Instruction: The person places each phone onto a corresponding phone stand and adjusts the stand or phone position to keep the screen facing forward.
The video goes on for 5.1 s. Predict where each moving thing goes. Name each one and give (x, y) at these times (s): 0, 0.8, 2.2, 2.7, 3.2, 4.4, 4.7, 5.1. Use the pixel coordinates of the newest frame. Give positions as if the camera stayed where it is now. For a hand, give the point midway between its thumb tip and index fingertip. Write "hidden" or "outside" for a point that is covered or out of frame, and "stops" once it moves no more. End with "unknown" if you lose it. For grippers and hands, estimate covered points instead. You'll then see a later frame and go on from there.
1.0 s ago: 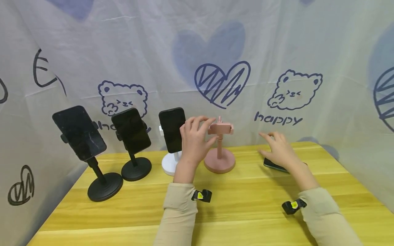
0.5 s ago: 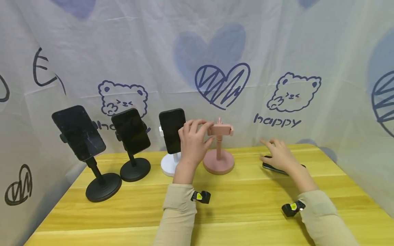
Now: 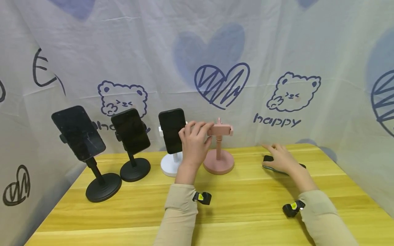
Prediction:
black-screen smartphone with a blue-green metal edge: (281, 165) (281, 165) (280, 166) (279, 167) (278, 169) (276, 163) (276, 161) (275, 156)
right hand: (257, 152) (261, 158) (257, 162) (257, 161) (259, 163) (258, 151) (258, 148) (258, 145)

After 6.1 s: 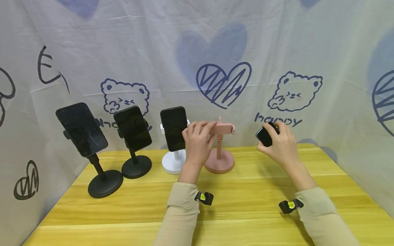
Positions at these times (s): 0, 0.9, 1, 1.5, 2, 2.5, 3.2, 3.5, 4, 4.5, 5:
black-screen smartphone with a blue-green metal edge: (270, 141) (269, 139) (269, 139) (268, 138) (267, 138) (265, 139) (261, 140) (259, 141) (256, 142) stops
right hand: (257, 133) (257, 130) (257, 130) (256, 129) (256, 129) (255, 129) (250, 130) (248, 131) stops

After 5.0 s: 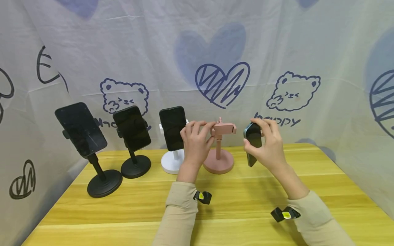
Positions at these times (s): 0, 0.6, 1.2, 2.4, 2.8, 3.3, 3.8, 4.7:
black-screen smartphone with a blue-green metal edge: (253, 143) (253, 143) (246, 141) (230, 133) (227, 132) stops
right hand: (245, 130) (247, 128) (241, 125) (229, 116) (227, 115) (225, 115) (222, 117) (221, 117)

